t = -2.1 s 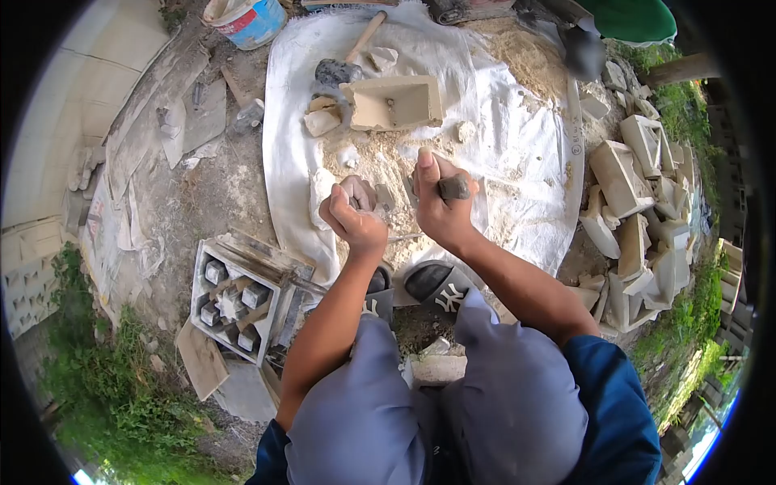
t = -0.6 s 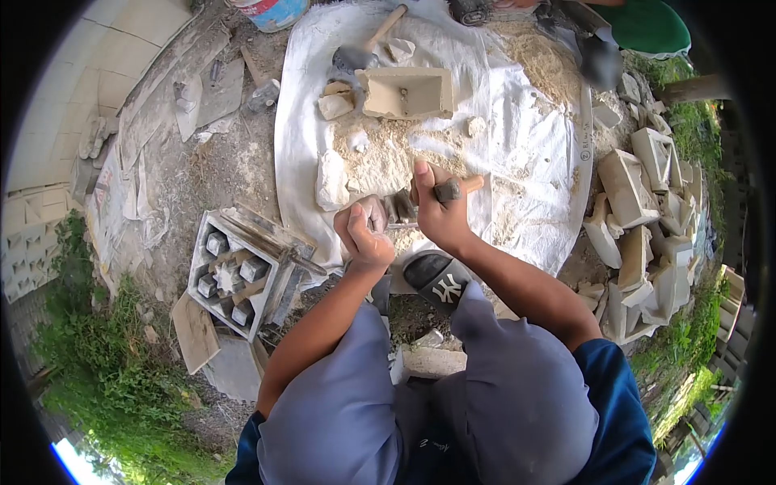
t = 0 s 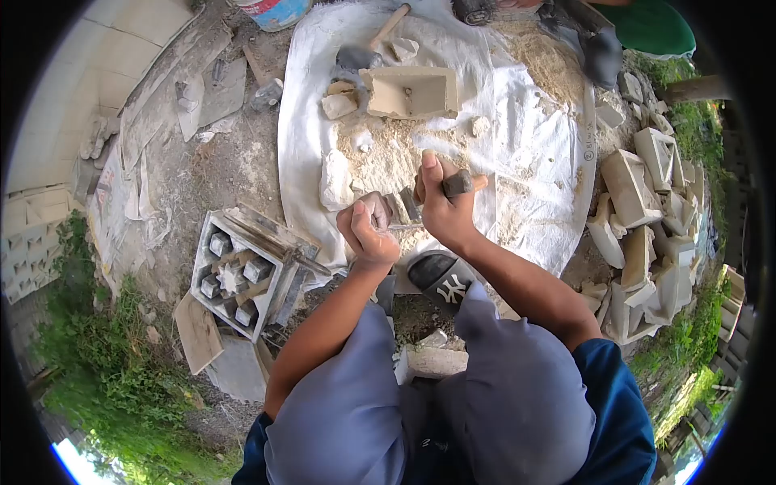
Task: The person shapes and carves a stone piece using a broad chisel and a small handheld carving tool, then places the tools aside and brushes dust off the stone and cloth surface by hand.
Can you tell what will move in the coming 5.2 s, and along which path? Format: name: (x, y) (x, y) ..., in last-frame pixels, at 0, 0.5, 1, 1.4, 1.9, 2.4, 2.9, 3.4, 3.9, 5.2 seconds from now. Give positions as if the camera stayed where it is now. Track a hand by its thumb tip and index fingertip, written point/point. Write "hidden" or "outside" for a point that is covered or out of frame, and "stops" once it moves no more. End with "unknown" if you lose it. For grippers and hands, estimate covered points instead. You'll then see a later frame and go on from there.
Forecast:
broad steel chisel with thick dark shaft: (441, 190) (443, 192) (446, 192) (440, 209) (452, 207) (454, 210) (456, 214) (456, 195) (458, 212) (444, 212)
small grey metal carving tool: (382, 213) (385, 211) (388, 216) (375, 213) (382, 216) (389, 213) (399, 211) (386, 210) (398, 218) (385, 218)
left hand: (368, 206)/(356, 199) (367, 218)/(373, 215) (373, 215)/(366, 204) (374, 217)/(366, 200) (377, 215)/(364, 200) (381, 205)/(378, 201) (371, 199)/(387, 223) (368, 203)/(377, 200) (392, 197)/(393, 235) (378, 211)/(378, 204)
right hand: (423, 162)/(421, 192) (428, 162)/(426, 191) (434, 162)/(429, 191) (429, 176)/(425, 204) (435, 176)/(433, 203) (432, 181)/(435, 206) (437, 179)/(438, 206) (438, 188)/(451, 201) (499, 209)/(475, 228) (414, 202)/(418, 223)

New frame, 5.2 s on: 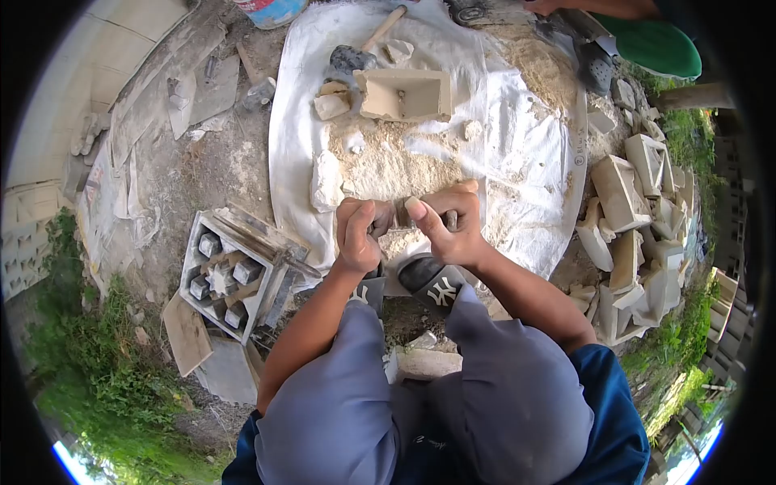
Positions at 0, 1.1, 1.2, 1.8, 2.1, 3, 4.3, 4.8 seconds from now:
broad steel chisel with thick dark shaft: (439, 217) (457, 219) (462, 219) (457, 217) (459, 217) (439, 211) (394, 209) (377, 209)
small grey metal carving tool: (378, 222) (396, 225) (396, 226) (401, 219) (401, 219) (384, 224) (342, 214) (329, 213)
left hand: (371, 214)/(371, 208) (390, 220)/(399, 224) (390, 221)/(400, 226) (407, 233)/(417, 219) (401, 212)/(398, 203) (385, 214)/(381, 205) (341, 207)/(333, 198) (328, 206)/(317, 195)
right hand: (410, 207)/(412, 228) (440, 198)/(444, 230) (436, 193)/(442, 226) (432, 206)/(429, 227) (438, 205)/(433, 226) (412, 192)/(404, 215) (365, 196)/(370, 221) (351, 188)/(365, 216)

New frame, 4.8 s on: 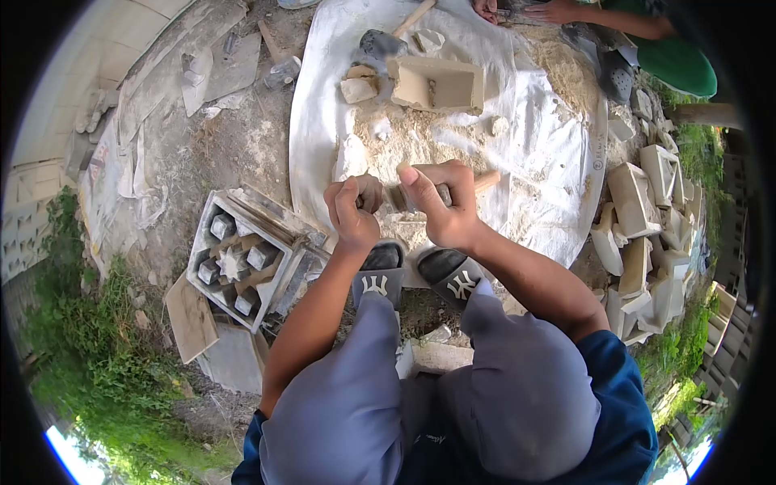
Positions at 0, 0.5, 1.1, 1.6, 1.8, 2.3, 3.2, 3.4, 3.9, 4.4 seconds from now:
broad steel chisel with thick dark shaft: (428, 196) (418, 201) (415, 207) (408, 200) (395, 191) (387, 144) (392, 145) (398, 139) (398, 135) (407, 124)
small grey metal carving tool: (365, 198) (359, 214) (353, 208) (348, 204) (349, 203) (342, 167) (338, 162) (344, 156) (350, 150) (347, 147)
left hand: (362, 191)/(354, 178) (353, 204)/(350, 198) (345, 203)/(346, 196) (327, 197)/(341, 216) (339, 193)/(339, 188) (340, 160)/(333, 151) (332, 149)/(326, 139) (342, 150)/(335, 141) (341, 141)/(340, 137) (340, 136)/(337, 129)
right hand: (404, 172)/(412, 203) (393, 186)/(411, 214) (386, 186)/(405, 218) (377, 175)/(394, 209) (372, 161)/(389, 197) (363, 112)/(377, 151) (359, 111)/(375, 144) (361, 103)/(376, 140) (361, 100)/(374, 137) (381, 84)/(389, 122)

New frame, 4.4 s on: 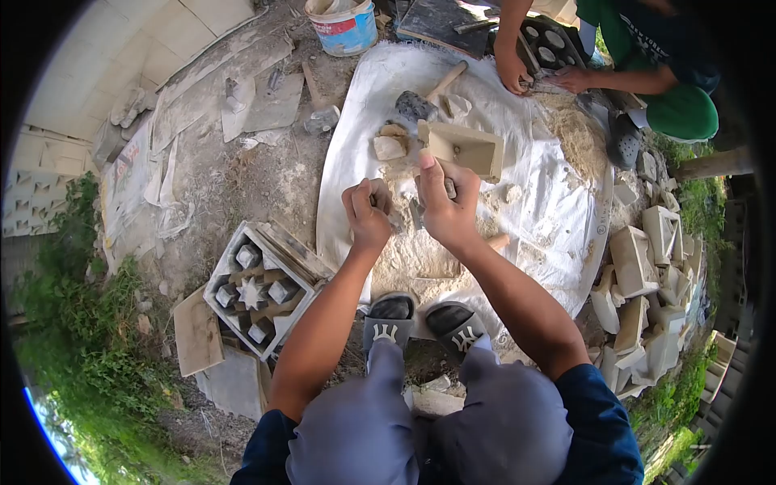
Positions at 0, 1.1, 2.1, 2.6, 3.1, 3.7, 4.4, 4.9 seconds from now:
broad steel chisel with thick dark shaft: (439, 195) (467, 192) (493, 205) (506, 208) (526, 215) (538, 215) (555, 233) (551, 227)
small grey metal carving tool: (380, 205) (411, 196) (431, 195) (442, 198) (458, 195) (490, 210) (497, 217) (499, 211)
left hand: (375, 194)/(374, 188) (408, 182)/(408, 178) (420, 179)/(422, 200) (440, 187)/(442, 182) (460, 186)/(463, 183) (486, 198)/(495, 192) (493, 203)/(500, 201) (497, 200)/(499, 203)
right hand: (421, 158)/(423, 192) (450, 151)/(450, 184) (487, 163)/(479, 194) (504, 167)/(495, 199) (527, 174)/(513, 206) (541, 186)/(528, 215) (562, 199)/(550, 229) (559, 192)/(544, 222)

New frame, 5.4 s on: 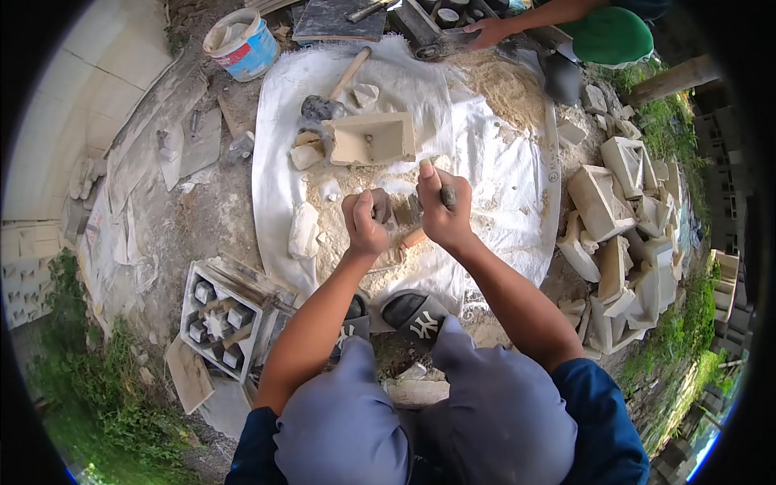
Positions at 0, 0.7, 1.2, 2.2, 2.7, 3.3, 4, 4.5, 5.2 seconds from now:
broad steel chisel with thick dark shaft: (438, 200) (387, 203) (347, 211) (330, 241) (337, 255) (313, 269) (327, 271) (322, 275) (341, 266)
small grey metal carving tool: (380, 210) (317, 225) (280, 242) (284, 251) (296, 260) (283, 287) (270, 291) (276, 282) (276, 267)
left hand: (368, 197)/(374, 207) (317, 217)/(310, 208) (273, 231)/(271, 225) (273, 247)/(289, 248) (292, 261)/(284, 253) (278, 276)/(265, 270) (273, 278)/(253, 275) (278, 272)/(272, 265) (268, 270)/(278, 266)
right hand: (417, 162)/(424, 195) (360, 172)/(373, 207) (311, 189)/(331, 214) (294, 220)/(316, 241) (302, 237)/(321, 258) (289, 251)/(311, 269) (300, 251)/(321, 268) (295, 249)/(314, 268) (313, 245)/(328, 268)

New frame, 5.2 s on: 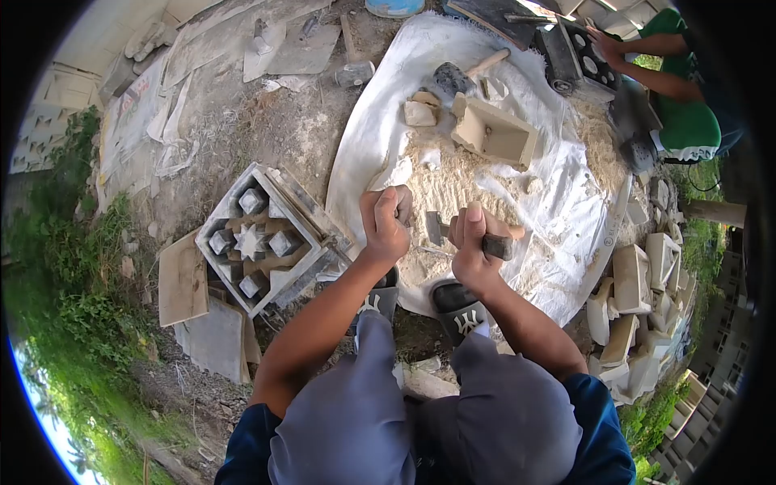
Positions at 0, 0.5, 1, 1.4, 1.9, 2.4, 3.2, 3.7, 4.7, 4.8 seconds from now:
broad steel chisel with thick dark shaft: (478, 240) (474, 237) (464, 203) (451, 184) (453, 165) (459, 174) (460, 181) (463, 168) (498, 183) (512, 187)
small grey metal carving tool: (401, 211) (405, 237) (396, 223) (392, 212) (400, 199) (403, 200) (401, 210) (409, 194) (434, 181) (438, 173)
left hand: (394, 210)/(401, 210) (401, 239)/(401, 251) (392, 214)/(389, 204) (396, 203)/(396, 195) (388, 176)/(391, 202) (390, 176)/(395, 199) (387, 190)/(389, 215) (409, 181)/(408, 172) (431, 171)/(430, 179) (426, 170)/(424, 174)
right hand: (463, 208)/(456, 236) (459, 207)/(457, 236) (448, 170)/(444, 202) (436, 152)/(439, 182) (442, 130)/(441, 161) (443, 137)/(446, 172) (440, 151)/(445, 182) (446, 138)/(450, 171) (485, 149)/(479, 179) (502, 152)/(489, 181)

